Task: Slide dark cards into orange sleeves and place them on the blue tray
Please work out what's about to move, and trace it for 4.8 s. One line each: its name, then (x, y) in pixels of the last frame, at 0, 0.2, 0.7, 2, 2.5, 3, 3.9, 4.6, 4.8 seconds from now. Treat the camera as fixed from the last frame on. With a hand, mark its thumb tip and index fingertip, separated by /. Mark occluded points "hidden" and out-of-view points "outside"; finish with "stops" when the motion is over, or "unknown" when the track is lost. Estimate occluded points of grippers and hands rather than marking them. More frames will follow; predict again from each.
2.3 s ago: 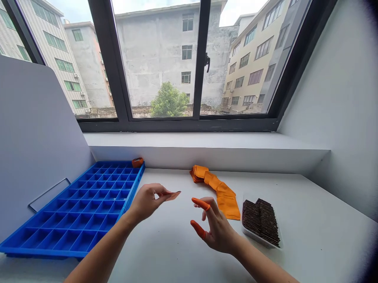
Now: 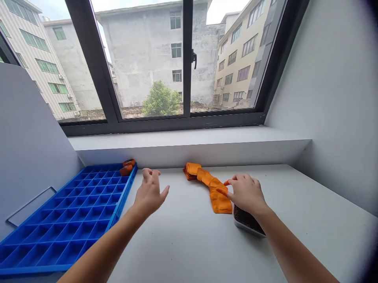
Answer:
orange sleeve: (222, 206) (222, 206) (216, 208) (182, 224) (183, 224) (181, 215) (185, 217) (185, 215) (183, 213)
dark card: hidden hidden hidden hidden hidden hidden (235, 185) (193, 197) (195, 196)
left hand: (166, 185)/(160, 176) (184, 209)/(179, 199) (189, 221)/(186, 215) (195, 227)/(190, 222) (189, 219)/(195, 216) (185, 209)/(191, 209) (188, 210)/(192, 208) (187, 209)/(190, 211) (185, 208)/(188, 210)
right hand: (221, 185)/(225, 185) (216, 192)/(225, 195) (219, 203)/(228, 202) (185, 215)/(195, 216) (187, 220)/(194, 214) (234, 187)/(237, 186) (239, 183)/(243, 187) (200, 196)/(201, 200) (201, 195)/(203, 201)

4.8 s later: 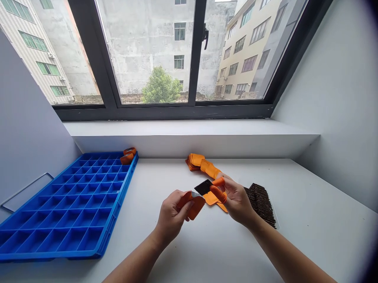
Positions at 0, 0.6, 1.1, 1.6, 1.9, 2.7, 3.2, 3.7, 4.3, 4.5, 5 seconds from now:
dark card: (203, 187) (203, 187) (200, 191) (201, 190) (202, 190) (202, 193) (199, 191) (194, 193) hidden hidden hidden
left hand: (193, 199)/(195, 201) (192, 199)/(193, 202) (192, 200)/(195, 196) (186, 197)/(196, 192) (185, 198)/(195, 188) (186, 200)/(195, 188) (185, 198)/(194, 187) (184, 196)/(191, 188) (189, 201)/(197, 192) (195, 205)/(199, 198) (192, 204)/(196, 204)
right hand: (211, 187)/(212, 192) (212, 186)/(211, 190) (208, 193)/(208, 195) (209, 190)/(210, 192) (210, 189)/(209, 190) (211, 192)/(210, 193) (206, 193)/(205, 186) (202, 199)/(199, 193) (199, 200)/(196, 199) (198, 200)/(197, 201) (196, 199)/(196, 190)

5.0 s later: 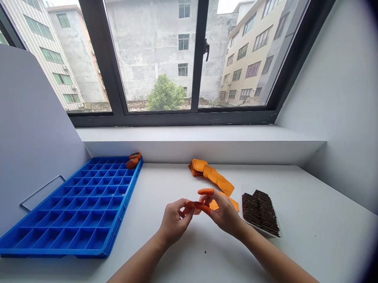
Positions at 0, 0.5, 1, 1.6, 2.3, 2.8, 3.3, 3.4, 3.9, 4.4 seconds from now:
orange sleeve: (191, 208) (187, 202) (133, 163) (134, 161) (134, 161) (135, 162) (132, 163) stops
orange sleeve: (215, 204) (215, 204) (215, 204) (215, 204) (215, 204) (215, 204) (215, 204) (215, 204) (217, 198) (207, 198)
left hand: (194, 208)/(199, 209) (179, 199)/(184, 203) (129, 165)/(130, 163) (131, 161)/(132, 160) (133, 163)/(131, 161) (133, 162)/(131, 161) (171, 176)/(169, 173) (188, 191)/(187, 185) (215, 208)/(214, 207) (198, 198)/(204, 195)
right hand: (198, 204)/(198, 195) (197, 207)/(196, 199) (201, 203)/(197, 194) (204, 201)/(199, 191) (204, 201)/(198, 193) (203, 202)/(196, 195) (220, 184)/(218, 185) (226, 179)/(225, 179) (224, 180)/(225, 182) (206, 203)/(203, 193)

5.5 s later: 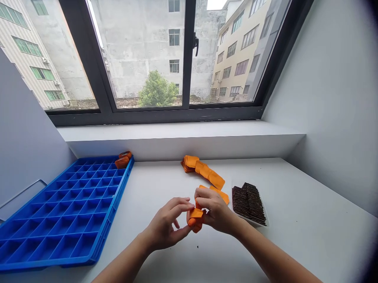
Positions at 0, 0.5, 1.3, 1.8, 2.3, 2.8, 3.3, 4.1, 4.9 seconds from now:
orange sleeve: (196, 219) (194, 218) (188, 205) (186, 202) (181, 194) (188, 203) (189, 204) (192, 208) (189, 209)
dark card: hidden hidden hidden hidden hidden (216, 179) (201, 192) (200, 197) (195, 206)
left hand: (190, 227)/(196, 209) (192, 222)/(197, 216) (188, 209)/(187, 207) (187, 206)/(186, 200) (182, 200)/(180, 202) (190, 205)/(188, 205) (193, 213)/(184, 215) (193, 212)/(187, 211) (193, 215)/(182, 214)
right hand: (187, 215)/(203, 215) (186, 216)/(203, 213) (227, 171)/(220, 167) (240, 183)/(243, 191) (238, 185)/(244, 188) (223, 177)/(222, 177) (207, 187)/(205, 191) (206, 190)/(204, 193) (197, 202)/(194, 202)

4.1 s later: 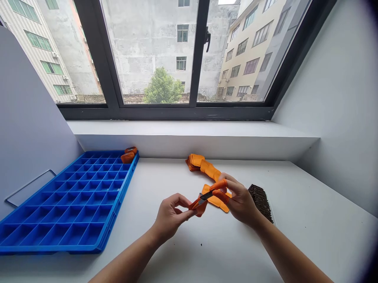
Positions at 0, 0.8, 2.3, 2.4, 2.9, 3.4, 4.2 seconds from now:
orange sleeve: (199, 206) (196, 207) (186, 204) (190, 202) (188, 206) (153, 173) (129, 155)
dark card: (206, 196) (201, 205) (188, 201) (193, 198) hidden hidden hidden
left hand: (198, 210)/(192, 209) (199, 213)/(187, 211) (194, 204)/(185, 206) (194, 204)/(184, 206) (191, 207)/(192, 203) (154, 171)/(152, 172) (129, 158)/(128, 160)
right hand: (213, 189)/(211, 192) (204, 201)/(201, 200) (198, 204)/(194, 198) (199, 202)/(197, 191) (196, 200)/(197, 203) (200, 195)/(198, 187) (201, 197)/(198, 195)

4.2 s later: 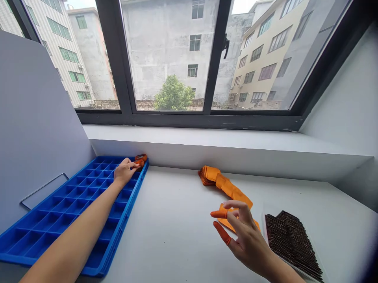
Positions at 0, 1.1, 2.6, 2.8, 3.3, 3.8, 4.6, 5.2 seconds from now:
orange sleeve: (253, 226) (243, 230) (232, 228) (231, 239) (217, 230) (220, 239) (216, 239) (219, 237)
left hand: (138, 166)/(137, 168) (137, 169)/(134, 163) (204, 207)/(200, 204) (221, 236)/(216, 229) (216, 236)/(210, 243) (217, 246)/(219, 231) (217, 241)/(217, 238) (219, 241)/(213, 237)
right hand: (220, 224)/(216, 220) (237, 216)/(238, 220) (238, 216)/(247, 227) (233, 224)/(244, 239) (226, 242)/(225, 241) (222, 240)/(231, 246) (223, 244)/(223, 226) (229, 247)/(223, 226)

